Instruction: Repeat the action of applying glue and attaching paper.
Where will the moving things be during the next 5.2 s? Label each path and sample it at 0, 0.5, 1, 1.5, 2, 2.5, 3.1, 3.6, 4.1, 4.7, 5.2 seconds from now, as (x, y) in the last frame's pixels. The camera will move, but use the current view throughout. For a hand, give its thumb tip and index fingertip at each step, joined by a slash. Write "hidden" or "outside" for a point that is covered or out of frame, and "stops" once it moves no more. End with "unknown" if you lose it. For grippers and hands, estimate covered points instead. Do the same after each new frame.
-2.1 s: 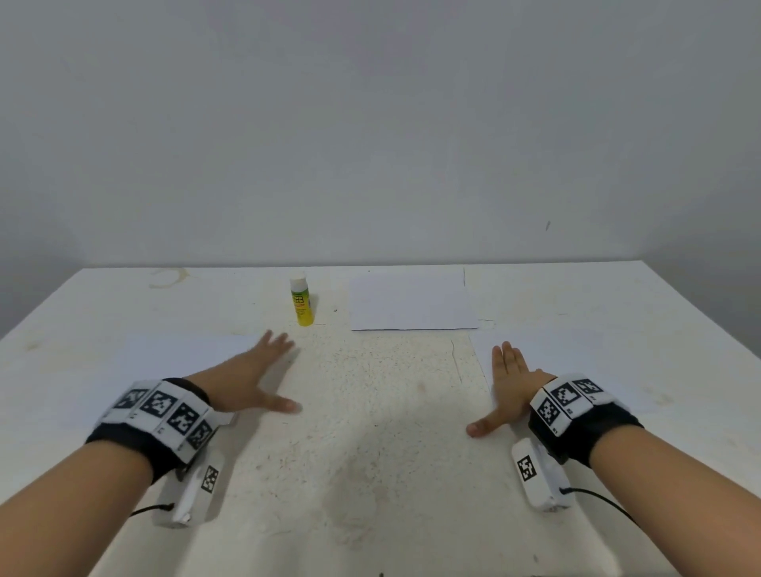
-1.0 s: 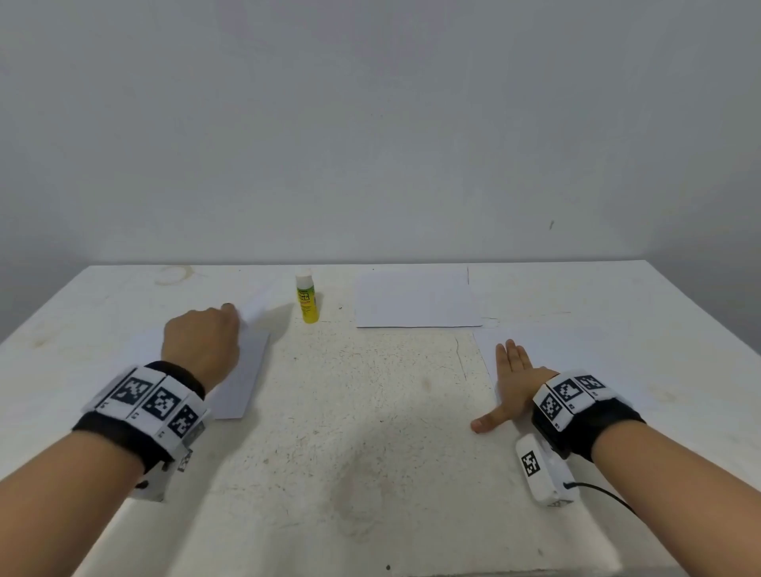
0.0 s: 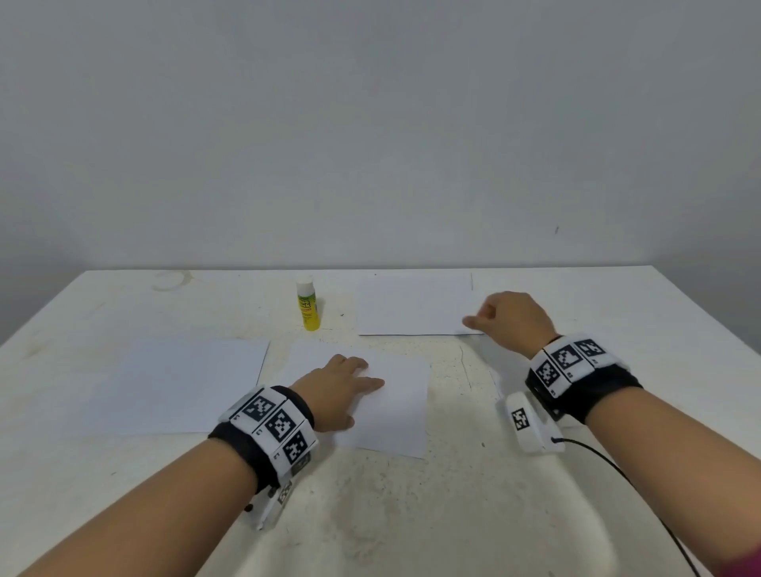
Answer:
yellow glue stick: (308, 306) (308, 306) (335, 285) (419, 320) (424, 346) (455, 362) (407, 314) (369, 331) (451, 375) (459, 320) (412, 328)
white paper sheet: (354, 399) (355, 399) (355, 399) (371, 400) (369, 400) (374, 417) (389, 419) (396, 416) (399, 415) (369, 410) (378, 411)
left hand: (350, 420)/(382, 379) (352, 424)/(364, 370) (353, 421)/(365, 368) (391, 418)/(368, 374) (391, 416)/(371, 367) (363, 408)/(388, 370) (375, 430)/(370, 374) (377, 429)/(365, 370) (373, 430)/(367, 369) (372, 422)/(358, 367) (362, 415)/(392, 373)
right hand: (463, 318)/(483, 328) (316, 307)/(329, 290) (321, 283)/(327, 286) (412, 323)/(421, 304) (426, 348)/(415, 336) (448, 376)/(445, 350) (402, 317)/(405, 300) (363, 340)/(362, 326) (444, 388)/(439, 374) (450, 314)/(461, 304) (401, 330)/(411, 315)

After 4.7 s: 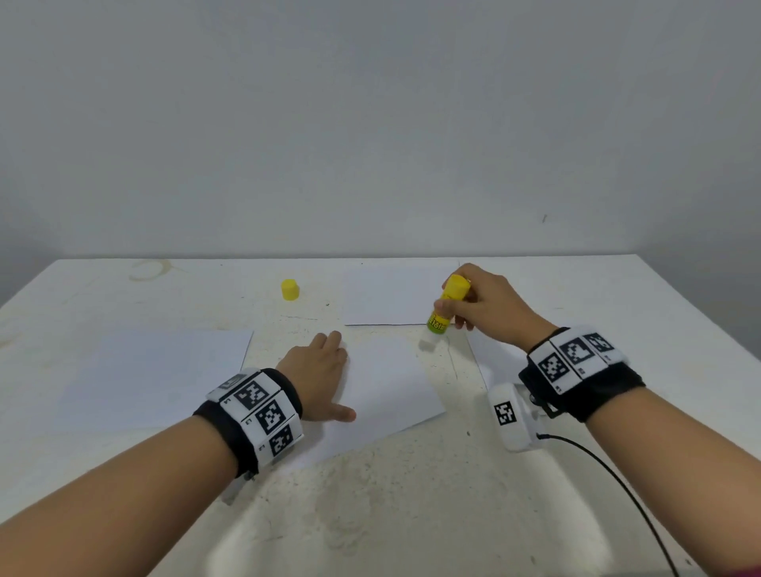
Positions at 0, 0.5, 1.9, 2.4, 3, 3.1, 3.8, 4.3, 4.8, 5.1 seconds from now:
yellow glue stick: (445, 309) (398, 318) (394, 307) (394, 337) (462, 378) (467, 380) (333, 283) (300, 296) stops
white paper sheet: (354, 401) (362, 401) (391, 413) (397, 414) (391, 417) (394, 419) (351, 386) (358, 379) stops
left hand: (357, 412)/(343, 357) (347, 406)/(378, 363) (372, 416)/(362, 364) (370, 390)/(356, 356) (333, 381)/(356, 347) (328, 398)/(354, 353) (325, 410)/(311, 354) (333, 415)/(311, 356) (325, 407)/(311, 353) (332, 407)/(316, 356)
right hand: (436, 303)/(447, 293) (387, 320)/(397, 304) (384, 305)/(392, 294) (386, 344)/(386, 325) (454, 390)/(449, 376) (460, 392)/(455, 377) (329, 287)/(327, 285) (298, 307)/(305, 293) (380, 358)/(392, 311) (490, 415)/(516, 339)

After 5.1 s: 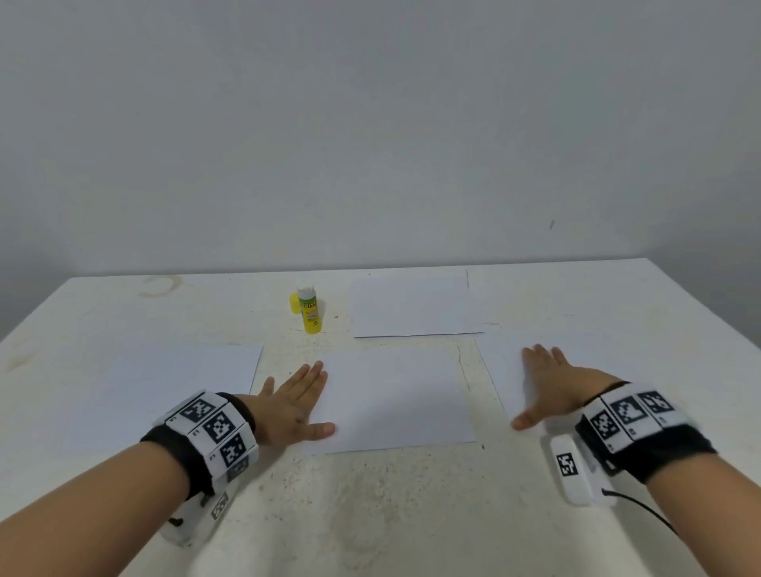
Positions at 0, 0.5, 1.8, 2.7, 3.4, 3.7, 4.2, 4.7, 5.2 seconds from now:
white paper sheet: (571, 374) (572, 369) (408, 387) (405, 388) (406, 387) (406, 387) (396, 389) stops
left hand: (345, 425)/(326, 370) (342, 446)/(330, 367) (353, 444)/(335, 369) (355, 443)/(337, 369) (354, 442)/(335, 368) (353, 439)/(328, 370) (331, 434)/(305, 366) (324, 444)/(308, 367) (335, 410)/(324, 354)
right hand: (504, 428)/(527, 348) (522, 374)/(530, 350) (340, 390)/(368, 372) (337, 396)/(367, 376) (333, 396)/(364, 357) (338, 393)/(356, 369) (331, 396)/(354, 384) (341, 396)/(356, 380) (354, 416)/(356, 378)

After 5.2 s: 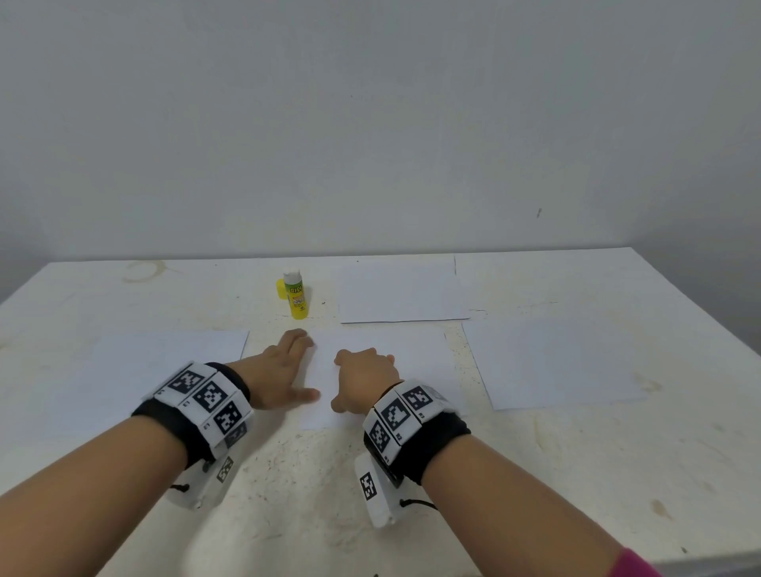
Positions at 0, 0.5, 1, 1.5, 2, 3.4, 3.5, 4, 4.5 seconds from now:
white paper sheet: (380, 376) (378, 376) (372, 377) (371, 378) (367, 414) (378, 422) (373, 413) (365, 396) (372, 394)
left hand: (321, 393)/(311, 339) (321, 425)/(320, 346) (320, 429)/(315, 340) (324, 425)/(314, 345) (349, 392)/(353, 386) (316, 396)/(327, 363) (317, 411)/(320, 371) (324, 434)/(310, 353) (336, 408)/(305, 366)
right hand: (340, 399)/(342, 362) (327, 414)/(343, 363) (351, 406)/(360, 330) (404, 404)/(428, 334) (397, 374)/(397, 361) (371, 380)/(371, 368) (351, 390)/(358, 372) (352, 401)/(343, 350) (413, 393)/(421, 342)

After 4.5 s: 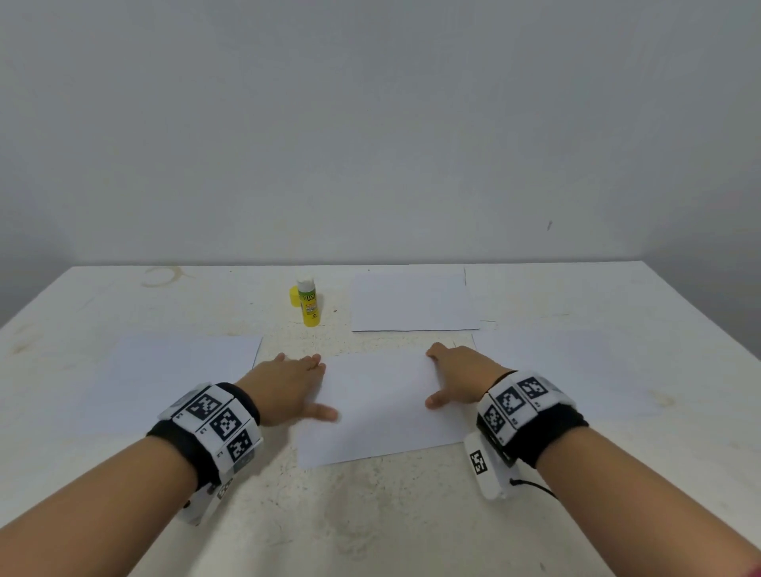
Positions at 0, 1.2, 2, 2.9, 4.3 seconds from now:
white paper sheet: (383, 402) (379, 423) (376, 402) (381, 399) (408, 296)
left hand: (348, 415)/(317, 373) (344, 413)/(332, 353) (350, 427)/(332, 362) (330, 454)/(314, 351) (342, 419)/(317, 351)
right hand: (423, 402)/(431, 352) (392, 391)/(405, 353) (366, 409)/(350, 368) (430, 428)/(440, 324) (459, 294)/(443, 286)

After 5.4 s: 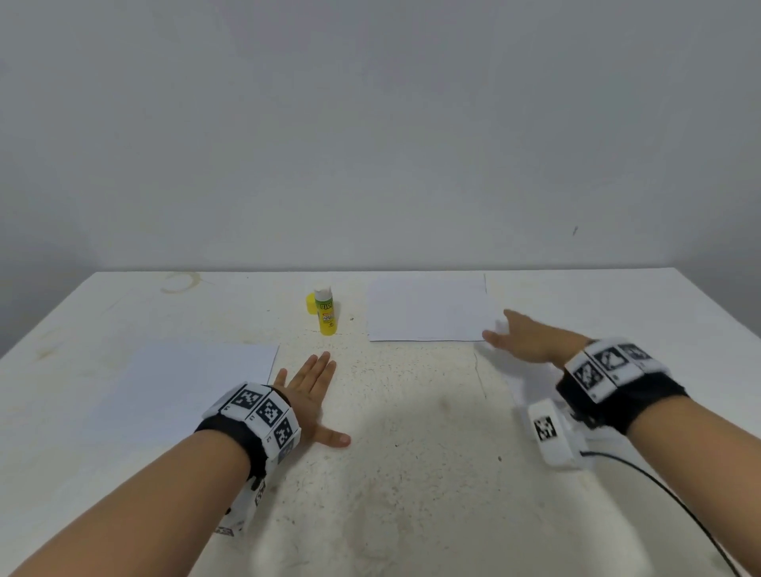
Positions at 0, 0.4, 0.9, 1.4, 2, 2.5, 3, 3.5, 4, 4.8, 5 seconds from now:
yellow glue stick: (326, 310) (326, 310) (326, 310) (326, 310) (326, 310) (326, 310) (326, 310) (325, 312) (397, 322) (447, 372) (460, 390)
white paper sheet: (184, 389) (184, 389) (184, 389) (177, 392) (232, 381) (358, 413) (360, 409) (363, 407) (363, 407) (376, 405) (378, 408)
left hand: (359, 438)/(334, 360) (357, 444)/(328, 361) (350, 428)/(319, 372) (248, 418)/(222, 365) (296, 371)/(293, 354) (416, 417)/(385, 403) (366, 434)/(383, 384) (362, 434)/(368, 379) (368, 432)/(377, 375) (379, 404)/(392, 367) (359, 398)/(391, 370)
right hand: (480, 332)/(507, 311) (469, 439)/(516, 361) (474, 460)/(516, 360) (474, 462)/(515, 361) (474, 462)/(514, 360) (467, 421)/(510, 370) (423, 322)/(446, 322) (320, 316)/(331, 301) (391, 325)/(392, 305) (442, 382)/(439, 369) (456, 403)/(447, 385)

